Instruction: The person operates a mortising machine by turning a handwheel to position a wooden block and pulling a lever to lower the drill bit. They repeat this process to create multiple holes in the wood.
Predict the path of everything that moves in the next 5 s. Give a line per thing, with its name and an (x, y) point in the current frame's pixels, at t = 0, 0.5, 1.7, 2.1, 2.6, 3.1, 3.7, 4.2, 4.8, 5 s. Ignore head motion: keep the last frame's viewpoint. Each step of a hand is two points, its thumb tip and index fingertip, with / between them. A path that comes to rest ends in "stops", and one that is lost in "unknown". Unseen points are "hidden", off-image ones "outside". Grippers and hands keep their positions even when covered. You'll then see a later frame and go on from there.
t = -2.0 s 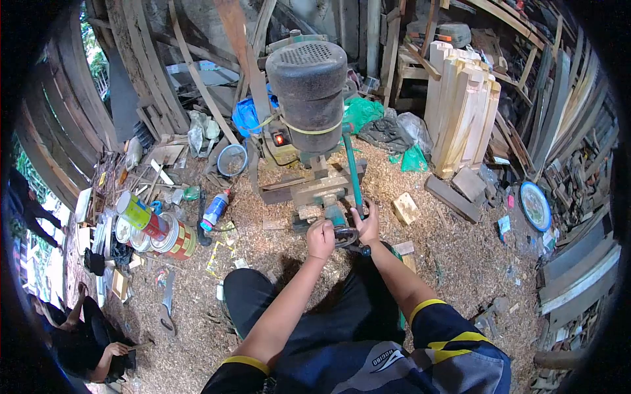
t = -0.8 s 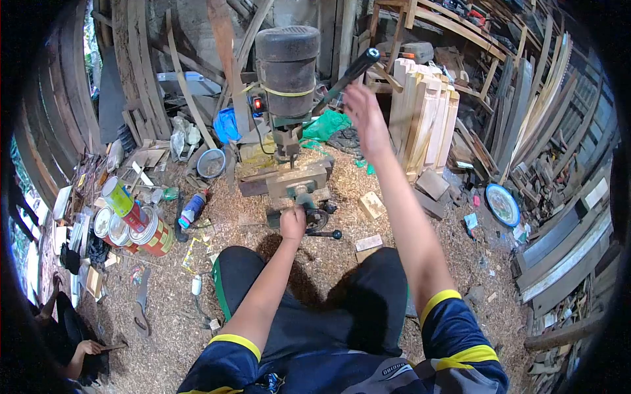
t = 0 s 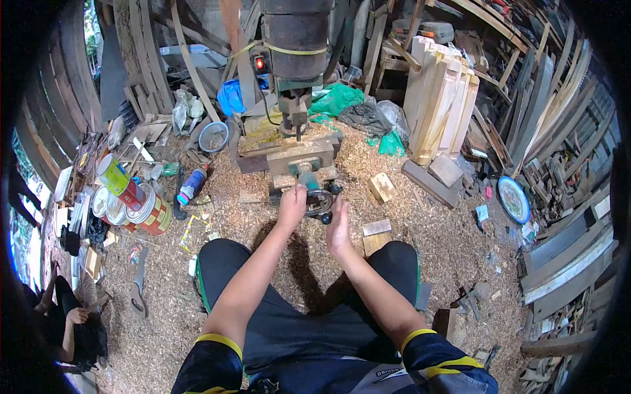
green machine lever with black grip: (341, 39) (341, 39) (342, 1) (355, 77) (355, 92) (353, 132) (355, 144) (343, 167) (339, 167) (337, 162)
metal handwheel with black knob: (317, 203) (317, 202) (316, 200) (316, 200) (315, 200) (310, 195) (310, 192) (310, 186) (312, 187) (313, 190)
left hand: (300, 184)/(305, 191) (301, 186)/(303, 193) (295, 169)/(300, 184) (295, 169)/(300, 182) (297, 170)/(300, 184) (292, 167)/(298, 179) (296, 170)/(302, 183) stops
right hand: (349, 201)/(339, 194) (345, 203)/(333, 201) outside (426, 93)/(394, 99) (336, 101)/(344, 90) (347, 150)/(355, 143) (346, 147)/(348, 161) (337, 172)/(343, 166) stops

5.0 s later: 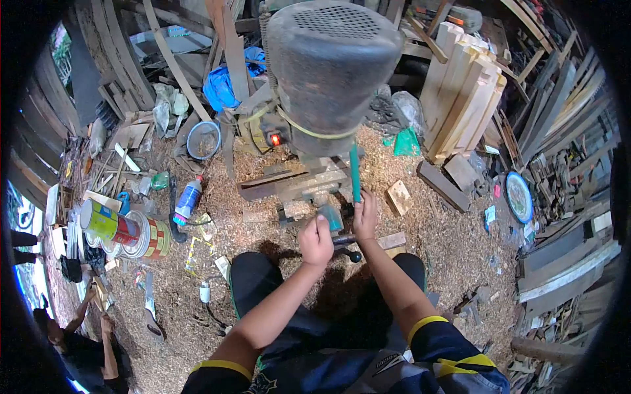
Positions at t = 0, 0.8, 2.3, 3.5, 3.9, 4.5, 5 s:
green machine lever with black grip: (356, 182) (373, 195) (425, 148) stops
left hand: (321, 217)/(325, 228) (322, 215)/(325, 231) (335, 219)/(329, 228) (323, 256)/(319, 246) (323, 255)/(318, 246) (321, 255)/(316, 245) (333, 235)/(322, 233)
right hand: (357, 202)/(362, 190) (368, 220)/(386, 196) (362, 234)/(357, 250) (354, 248)/(353, 248) (340, 257)/(342, 255) (342, 258)/(349, 260) (351, 253)/(359, 256)

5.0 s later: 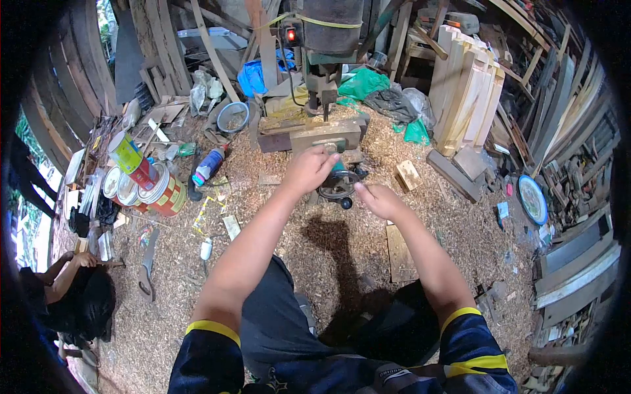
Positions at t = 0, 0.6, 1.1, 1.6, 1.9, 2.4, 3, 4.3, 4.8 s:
green machine lever with black grip: (381, 24) (381, 24) (395, 6) (401, 67) (388, 102) (389, 97) (376, 113) (365, 140) (366, 137)
left hand: (336, 160)/(327, 165) (336, 146)/(331, 161) stops
right hand: (354, 187)/(364, 203) (432, 30)/(426, 34) outside (485, 99)/(439, 120) (460, 124)/(413, 167) (391, 124)/(398, 132) (373, 150)/(386, 166) (368, 162)/(363, 170) (366, 163)/(362, 168)

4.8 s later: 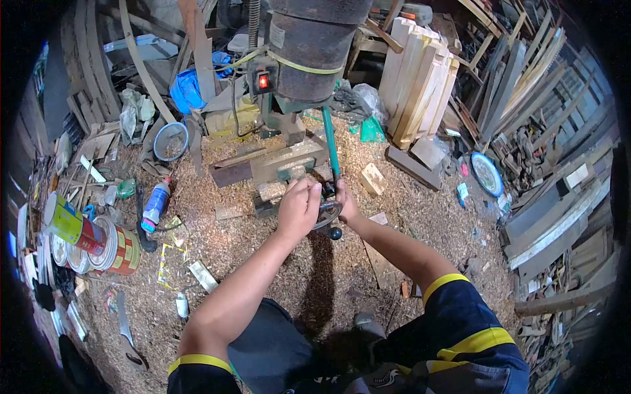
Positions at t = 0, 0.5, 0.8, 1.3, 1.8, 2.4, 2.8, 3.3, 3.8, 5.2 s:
green machine lever with black grip: (332, 150) (369, 142) (480, 90) (478, 83) (441, 94) (431, 93) (428, 96) (427, 91) (430, 95) (419, 100)
metal handwheel with black knob: (324, 214) (327, 215) (335, 216) (341, 216) (332, 214) (329, 213) (330, 214) (332, 213) (325, 215) (321, 215)
left hand: (318, 184)/(314, 198) (321, 182)/(316, 198) (339, 190)/(328, 196) (352, 233)/(332, 196) (344, 234)/(324, 198) (336, 234)/(321, 199) (337, 230)/(324, 199) (342, 231)/(327, 198) (319, 234)/(315, 199) (358, 258)/(349, 236)
right hand: (338, 180)/(330, 184) (379, 184)/(391, 148) (499, 86)/(482, 97) (506, 25)/(488, 39) (512, 32)/(491, 42) (525, 41)/(506, 48) (524, 45)/(501, 51) (520, 42)/(498, 47) (526, 46)/(503, 51) (524, 52)/(501, 53)

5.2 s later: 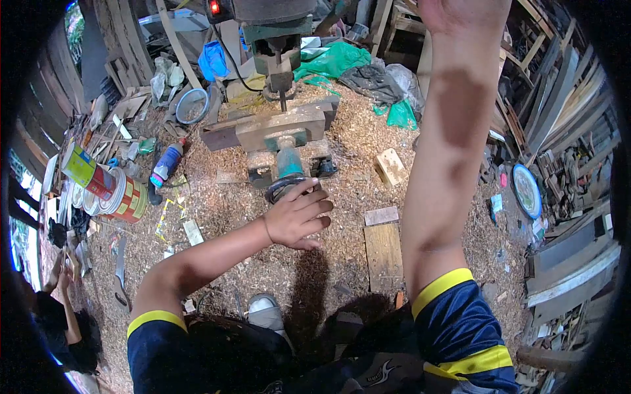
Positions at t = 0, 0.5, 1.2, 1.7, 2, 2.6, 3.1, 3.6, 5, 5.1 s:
green machine lever with black grip: (337, 14) (341, 15) (342, 1) (358, 88) (332, 80) (339, 106) (344, 109) (346, 100) (330, 118) (331, 114)
left hand: (323, 249)/(322, 221) (328, 246)/(328, 221) (323, 245)/(316, 231) (303, 199)/(298, 182) (294, 179)/(288, 170) (291, 183)/(282, 181) (292, 185)/(283, 183) stops

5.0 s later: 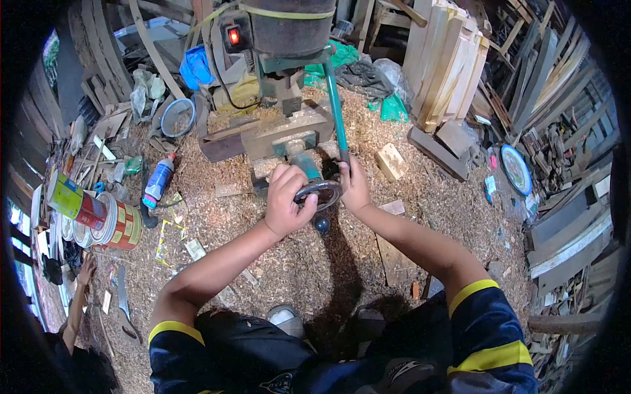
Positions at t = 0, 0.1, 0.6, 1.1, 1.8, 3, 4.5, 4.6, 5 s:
green machine lever with black grip: (337, 118) (337, 114) (397, 95) (469, 2) (464, 8) (358, 112) outside stops
left hand: (316, 196)/(304, 189) (316, 196)/(304, 190) (318, 200)/(304, 192) (339, 229)/(295, 184) (327, 225)/(293, 185) (313, 193)/(305, 190) (331, 225)/(302, 186) (332, 227)/(300, 185) (318, 226)/(294, 189)
right hand: (342, 163)/(343, 162) (341, 162)/(343, 162) (404, 134)/(410, 85) unknown

